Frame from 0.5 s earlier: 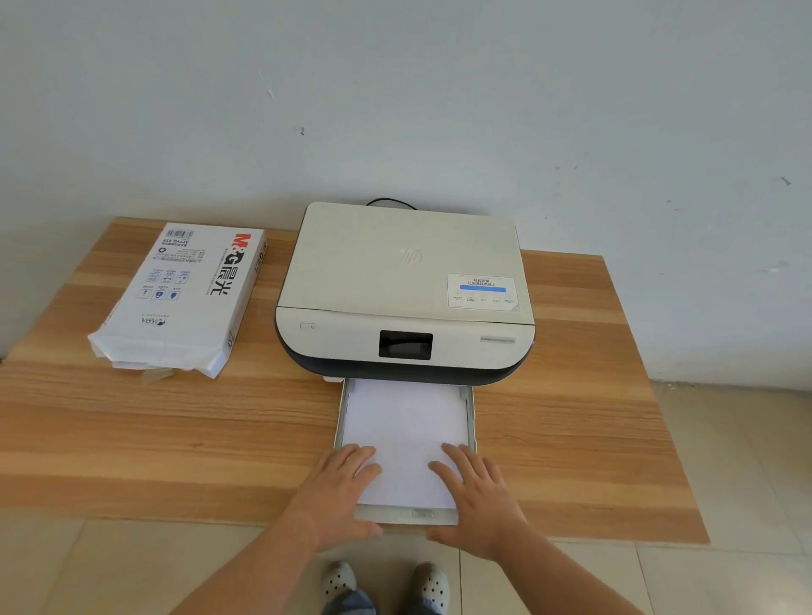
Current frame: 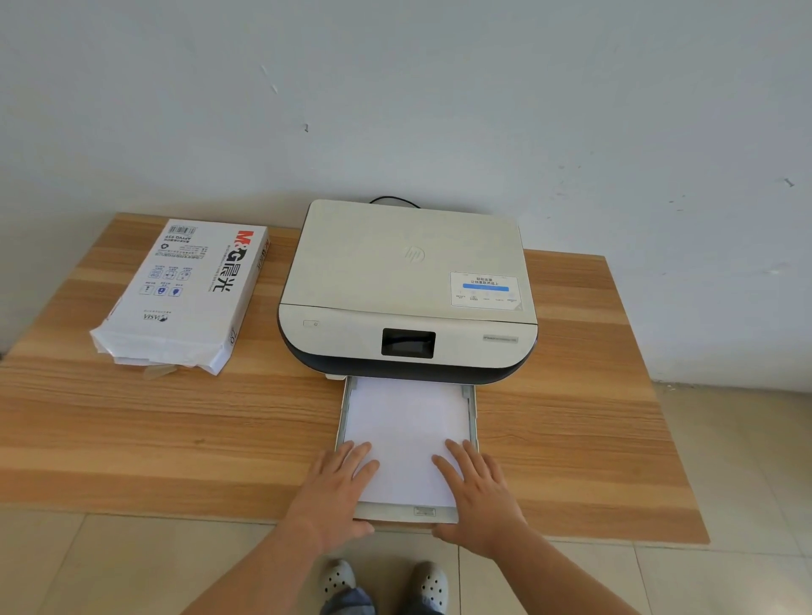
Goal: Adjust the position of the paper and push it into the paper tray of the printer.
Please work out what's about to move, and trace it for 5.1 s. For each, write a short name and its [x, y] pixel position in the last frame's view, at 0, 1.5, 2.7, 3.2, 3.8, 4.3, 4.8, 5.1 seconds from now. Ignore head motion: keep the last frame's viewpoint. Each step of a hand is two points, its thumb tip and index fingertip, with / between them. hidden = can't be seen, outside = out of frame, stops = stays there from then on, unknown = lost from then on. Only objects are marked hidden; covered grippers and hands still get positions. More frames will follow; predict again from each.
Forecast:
printer paper tray: [407, 511] [403, 476] [408, 436] [410, 425] [409, 410] [410, 403] stops
stack of white paper: [406, 441] [407, 425] [410, 405] [411, 400] [410, 392] stops
left hand: [376, 519]/[378, 452] [379, 472]/[370, 409] [375, 439]/[378, 377] [374, 436]/[376, 373] [376, 420]/[377, 352] [378, 412]/[375, 342] [374, 411]/[373, 344] [369, 407]/[374, 342]
right hand: [429, 541]/[443, 475] [431, 478]/[447, 406] [435, 448]/[449, 378] [434, 435]/[449, 374] [434, 421]/[447, 356] [436, 412]/[449, 349] stops

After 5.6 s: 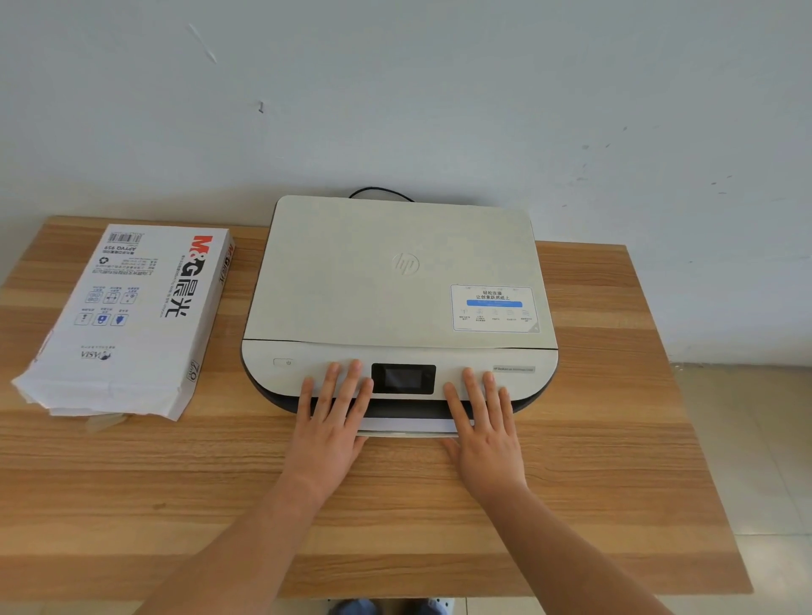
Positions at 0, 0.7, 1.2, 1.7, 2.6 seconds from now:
left hand: [358, 446]/[363, 377] [361, 443]/[363, 374] [360, 428]/[365, 370] [360, 428]/[363, 374] [389, 437]/[375, 381]
right hand: [448, 442]/[453, 383] [445, 432]/[453, 382] [446, 422]/[454, 383] [445, 420]/[451, 384] [432, 445]/[449, 382]

